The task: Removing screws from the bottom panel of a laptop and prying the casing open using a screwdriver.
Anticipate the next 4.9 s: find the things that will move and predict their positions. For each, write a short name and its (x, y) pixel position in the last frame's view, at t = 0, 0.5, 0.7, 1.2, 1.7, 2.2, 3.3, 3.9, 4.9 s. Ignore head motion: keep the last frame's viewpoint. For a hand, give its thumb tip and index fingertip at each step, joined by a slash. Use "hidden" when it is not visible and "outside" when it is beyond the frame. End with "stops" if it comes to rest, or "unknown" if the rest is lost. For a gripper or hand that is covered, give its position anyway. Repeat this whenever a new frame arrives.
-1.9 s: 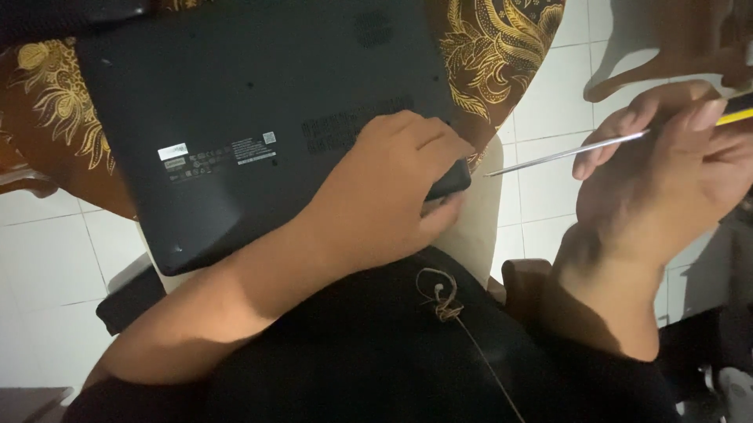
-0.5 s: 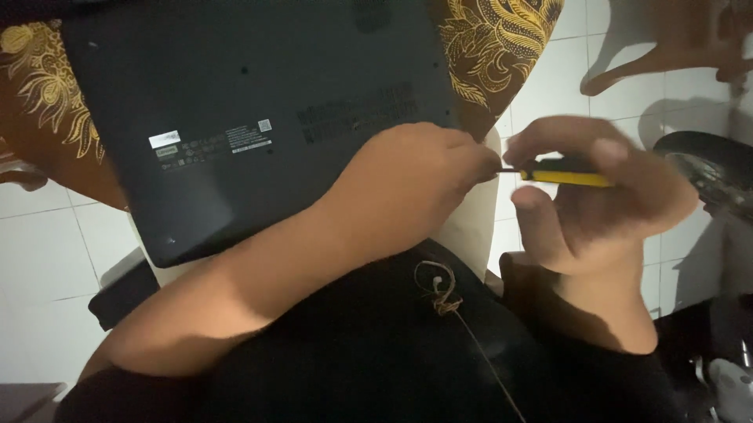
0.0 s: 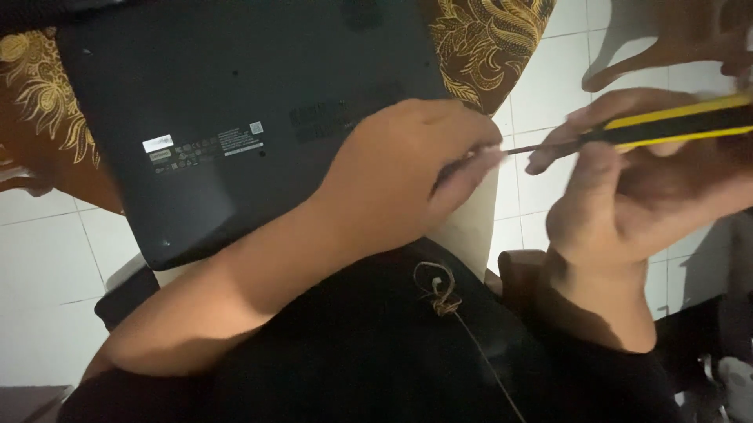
black laptop with white labels: (261, 110) (261, 112) (264, 112) (263, 111) (267, 113) (258, 115) (259, 114) (262, 120) (265, 126)
yellow and black screwdriver: (612, 133) (550, 137) (533, 142) (512, 167) (516, 179) (514, 161) (545, 146) (520, 160) (487, 186)
left hand: (491, 155)/(485, 156) (436, 187)/(450, 132) (433, 188)/(448, 133) (432, 186)/(443, 133) (446, 192)/(441, 136) (466, 177)/(445, 175) (425, 154)/(447, 122) (439, 155)/(447, 124) (433, 158)/(448, 127)
right hand: (599, 132)/(678, 139) (537, 142)/(642, 73) (533, 149)/(611, 99) (560, 164)/(534, 163) (549, 193)/(528, 157) (519, 155)/(547, 127) (559, 137)/(619, 61) (547, 162)/(570, 122) (504, 220)/(511, 193)

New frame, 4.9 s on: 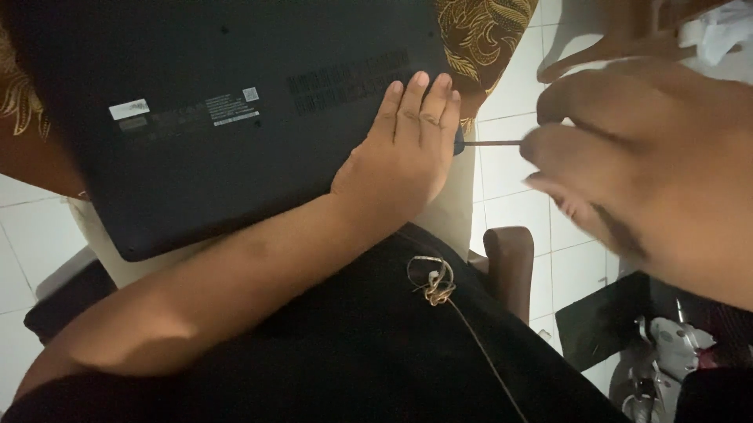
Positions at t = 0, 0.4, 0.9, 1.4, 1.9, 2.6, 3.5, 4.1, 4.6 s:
black laptop with white labels: (241, 96) (242, 93) (250, 81) (268, 81) (268, 81) (268, 81) (244, 92) (240, 92) (247, 93)
yellow and black screwdriver: (518, 143) (572, 128) (653, 100) (628, 98) (552, 98) (543, 96) (647, 88) (602, 72) (578, 31)
left hand: (441, 125)/(457, 93) (442, 123)/(457, 91) (471, 146)/(453, 106) (367, 13)/outside outside outside (338, 198)/(369, 144) (358, 206)/(356, 94) (362, 202)/(361, 82)
right hand: (536, 177)/(543, 149) (569, 132)/(556, 111) (724, 87)/(692, 89) (677, 88)/(686, 91) (581, 92)/(584, 97) (573, 89)/(573, 93) (691, 66)/(697, 51) (650, 47)/(617, 48) (630, 10)/(604, 21)

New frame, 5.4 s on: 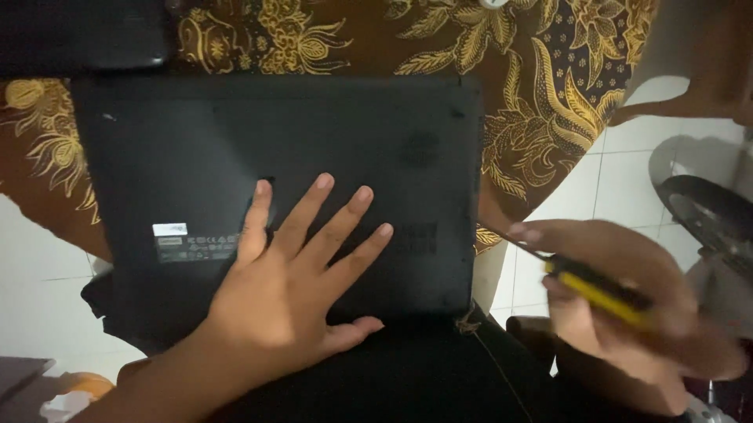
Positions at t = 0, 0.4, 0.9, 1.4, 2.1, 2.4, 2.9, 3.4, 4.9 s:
yellow and black screwdriver: (565, 270) (669, 112) (646, 36) (609, 29) (640, 37) (641, 36) (605, 19) (626, 15) outside
left hand: (378, 326)/(390, 232) (378, 329)/(386, 236) (379, 327)/(387, 233) (380, 332)/(390, 232) (505, 83)/(544, 89) (541, 87)/(520, 105) (522, 91)/(477, 75) (529, 98)/(473, 68) outside
right hand: (612, 280)/(540, 234) (677, 121)/(708, 105) (631, 47)/outside (553, 37)/outside (647, 48)/outside (710, 26)/outside (750, 24)/outside (590, 2)/outside outside

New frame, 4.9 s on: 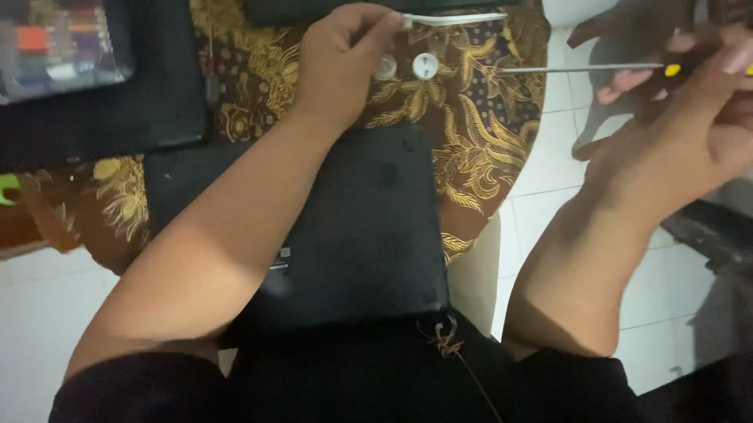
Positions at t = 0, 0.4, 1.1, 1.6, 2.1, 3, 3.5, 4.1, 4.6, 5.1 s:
black laptop with white labels: (300, 233) (300, 233) (305, 231) (300, 238) (291, 252) (303, 257) (302, 258) (300, 258) (298, 250) (289, 249)
yellow and black screwdriver: (659, 68) (722, 95) (661, 80) (610, 104) (599, 143) (427, 142) (427, 146) (426, 135) (434, 131) (474, 127)
left hand: (393, 23)/(403, 22) (421, 38)/(418, 46) (413, 186)/(370, 118) (423, 207)/(360, 144) (426, 235)/(345, 180) (413, 213)/(350, 154) (375, 241)/(333, 159) (366, 250)/(318, 173) (362, 247)/(333, 179) (361, 221)/(344, 147)
right hand: (738, 49)/(686, 52) outside (702, 54)/outside (644, 87)/(586, 91) (629, 122)/(576, 161) (405, 172)/(406, 136) (404, 172)/(402, 145) (410, 170)/(403, 146) (418, 153)/(409, 138) (507, 107)/(483, 96)

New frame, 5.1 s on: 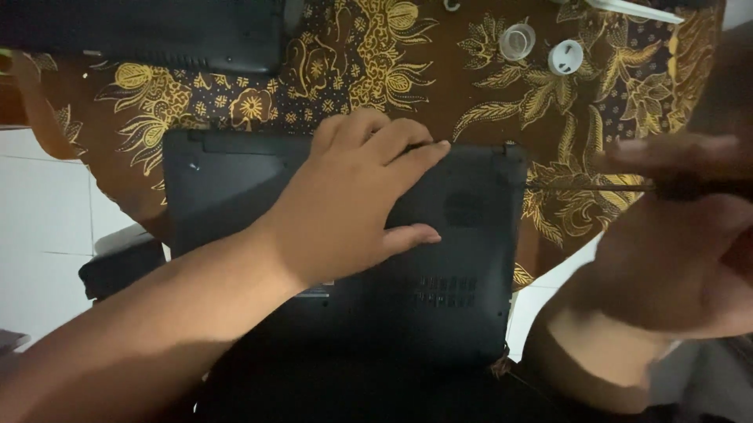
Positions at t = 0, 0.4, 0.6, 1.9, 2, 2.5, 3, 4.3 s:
yellow and black screwdriver: (659, 188) (608, 181) (587, 183) (590, 173) (569, 203) (572, 204) (547, 178) (554, 145)
left hand: (438, 240)/(447, 147) (436, 243)/(447, 151) (436, 243)/(445, 151) (500, 175)/(539, 155) (488, 177)/(473, 186) (498, 191)/(468, 175) (491, 184)/(502, 187) (489, 181)/(487, 175)
right hand: (741, 185)/(690, 151) (605, 189)/(711, 155) (570, 187)/(678, 173) (594, 182)/(675, 140) (591, 207)/(633, 177) (587, 203)/(667, 120) (594, 193)/(588, 93) (530, 169)/(629, 63)

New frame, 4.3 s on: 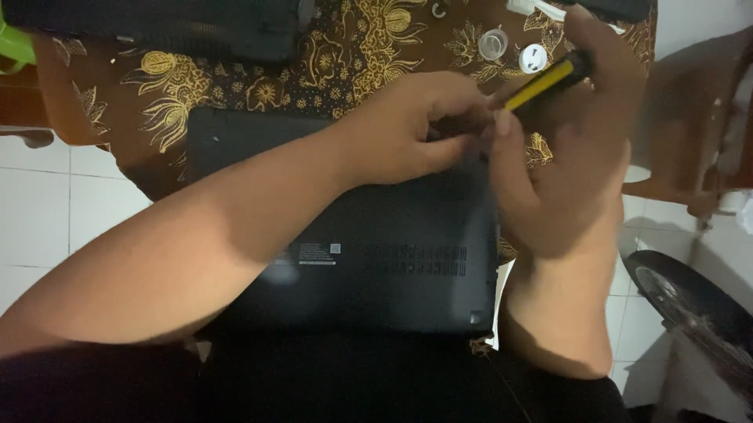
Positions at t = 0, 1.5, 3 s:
yellow and black screwdriver: (529, 92) (602, 94) (582, 105)
left hand: (479, 142)/(477, 137) (462, 84)/(472, 111) (438, 101)/(476, 108)
right hand: (512, 117)/(577, 23) (617, 67)/(688, 32) (567, 98)/(657, 49)

